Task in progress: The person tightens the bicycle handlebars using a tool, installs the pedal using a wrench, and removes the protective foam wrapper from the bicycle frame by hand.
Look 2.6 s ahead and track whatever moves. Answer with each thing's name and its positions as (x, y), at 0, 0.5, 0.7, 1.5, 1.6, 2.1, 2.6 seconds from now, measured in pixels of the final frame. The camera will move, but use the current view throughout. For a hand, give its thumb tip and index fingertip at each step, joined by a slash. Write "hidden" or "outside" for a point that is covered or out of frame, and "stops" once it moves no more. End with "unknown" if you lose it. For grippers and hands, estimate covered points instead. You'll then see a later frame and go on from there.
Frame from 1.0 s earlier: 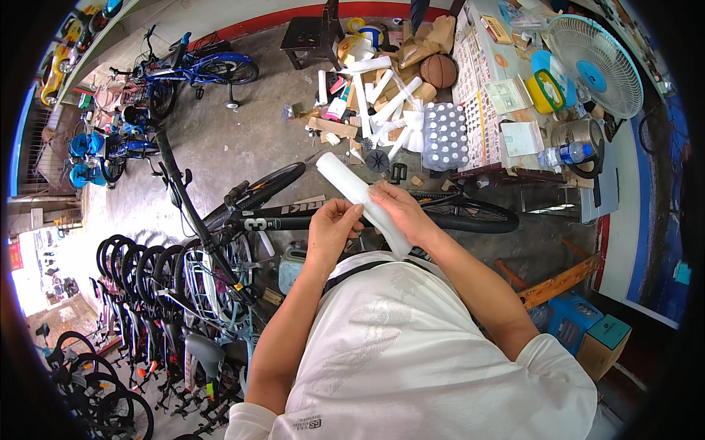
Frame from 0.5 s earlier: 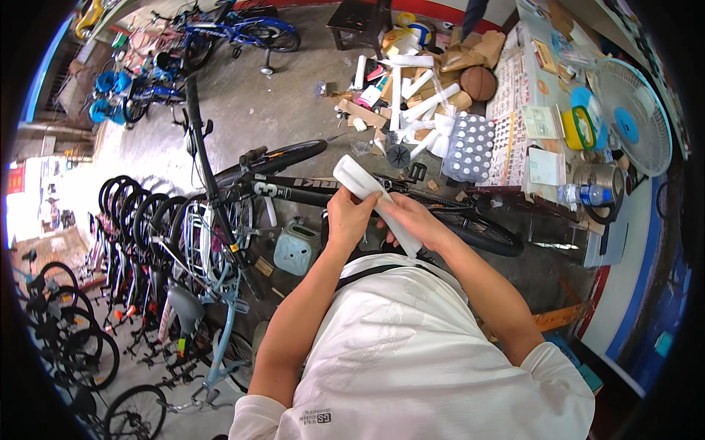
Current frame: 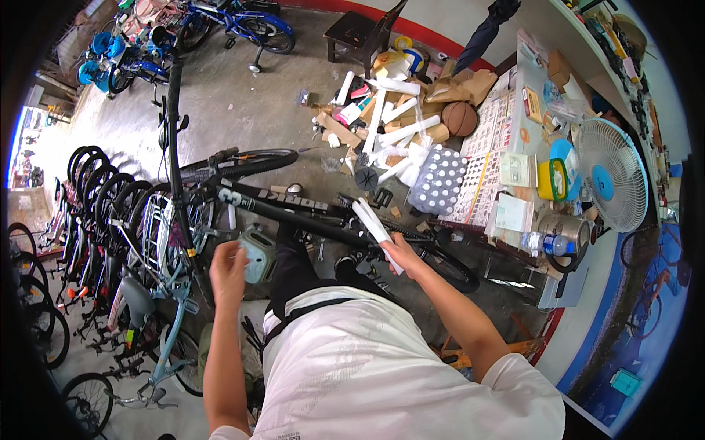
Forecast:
white foam wrapper: (377, 233) (403, 182) (435, 105) (430, 79) stops
black mountain bicycle: (306, 219) (273, 103) (275, 92) (337, 146) (351, 143) (355, 122) (342, 119)
left hand: (242, 249)/(238, 244) (190, 195)/(174, 186) (184, 200)/(170, 190) (203, 155)/(187, 148) (213, 148)/(196, 137) (258, 96)/(254, 77) (284, 88)/(285, 67)
right hand: (379, 240)/(383, 243) (405, 190)/(416, 187) (423, 141)/(441, 140) (368, 255)/(376, 238) (358, 247)/(367, 231) (367, 221)/(366, 209) (373, 204)/(384, 196)

